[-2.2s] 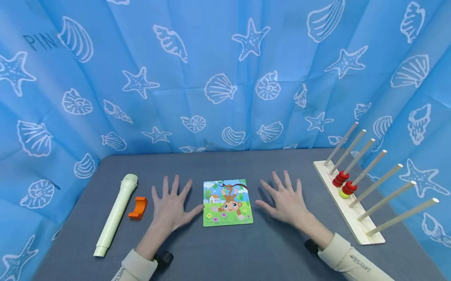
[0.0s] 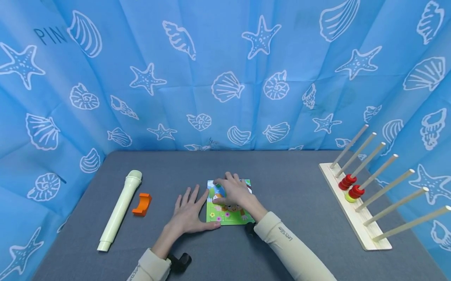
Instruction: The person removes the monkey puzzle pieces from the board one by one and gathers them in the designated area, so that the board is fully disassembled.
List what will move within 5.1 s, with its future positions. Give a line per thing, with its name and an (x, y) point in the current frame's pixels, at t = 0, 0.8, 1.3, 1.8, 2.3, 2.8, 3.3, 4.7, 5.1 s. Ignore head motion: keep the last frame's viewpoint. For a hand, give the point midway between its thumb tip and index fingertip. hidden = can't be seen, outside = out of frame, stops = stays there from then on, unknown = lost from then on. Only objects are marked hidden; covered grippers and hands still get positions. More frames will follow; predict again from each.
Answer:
sky and leaves corner puzzle piece: (218, 189) (218, 186) (219, 186) (220, 186) (221, 187) (220, 187) (233, 181) (253, 181) (253, 181)
right hand: (217, 193) (219, 194) (219, 194) (220, 193) (220, 192) (222, 189) (236, 182) (257, 181) (244, 178)

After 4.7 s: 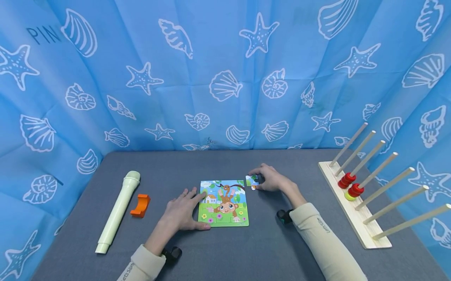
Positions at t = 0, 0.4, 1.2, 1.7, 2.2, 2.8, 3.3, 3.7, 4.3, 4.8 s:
monkey tail puzzle piece: (223, 189) (223, 189) (223, 189) (223, 189) (223, 189) (222, 188) (222, 187) (222, 187) (222, 186) (232, 183)
right hand: (256, 181) (243, 178) (219, 192) (219, 195) (220, 194) (220, 193) (220, 191) (220, 190) (224, 189) (230, 185)

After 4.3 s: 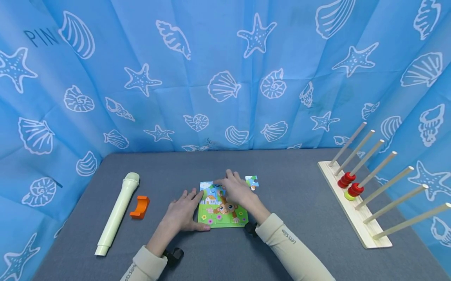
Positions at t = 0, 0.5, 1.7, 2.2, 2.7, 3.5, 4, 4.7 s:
monkey tail puzzle piece: (221, 187) (231, 183) (270, 181) stops
right hand: (224, 189) (230, 185) (274, 180) (274, 179) (266, 177) (249, 182) (239, 187) (235, 196)

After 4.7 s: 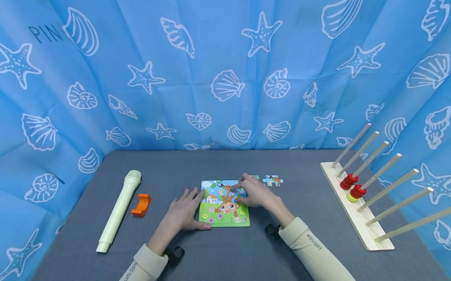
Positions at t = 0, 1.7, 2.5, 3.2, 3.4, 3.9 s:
tree branch corner puzzle piece: (237, 190) (236, 189) (236, 188) (247, 183) (259, 180) (284, 180)
right hand: (237, 196) (236, 192) (239, 189) (252, 181) (262, 178) (287, 179)

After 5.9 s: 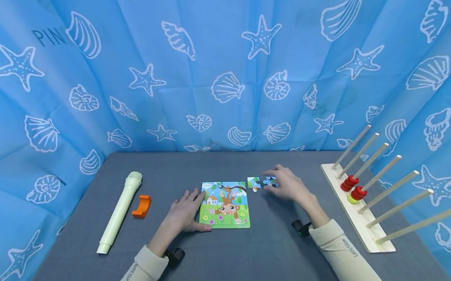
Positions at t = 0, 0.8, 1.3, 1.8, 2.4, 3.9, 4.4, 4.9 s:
little house puzzle piece: (212, 202) (212, 202) (212, 202) (212, 202) (212, 200) (238, 196) (257, 201) (257, 202)
right hand: (268, 181) (230, 198) (215, 206) (212, 208) (212, 209) (242, 197) (259, 204) (258, 203)

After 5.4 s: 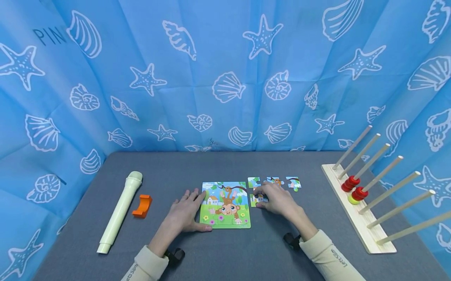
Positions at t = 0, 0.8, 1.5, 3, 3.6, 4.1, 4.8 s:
monkey body center puzzle piece: (225, 204) (225, 204) (225, 204) (226, 203) (226, 202) (230, 201) (274, 200)
right hand: (260, 201) (244, 200) (224, 209) (224, 207) (226, 202) (234, 198) (275, 200)

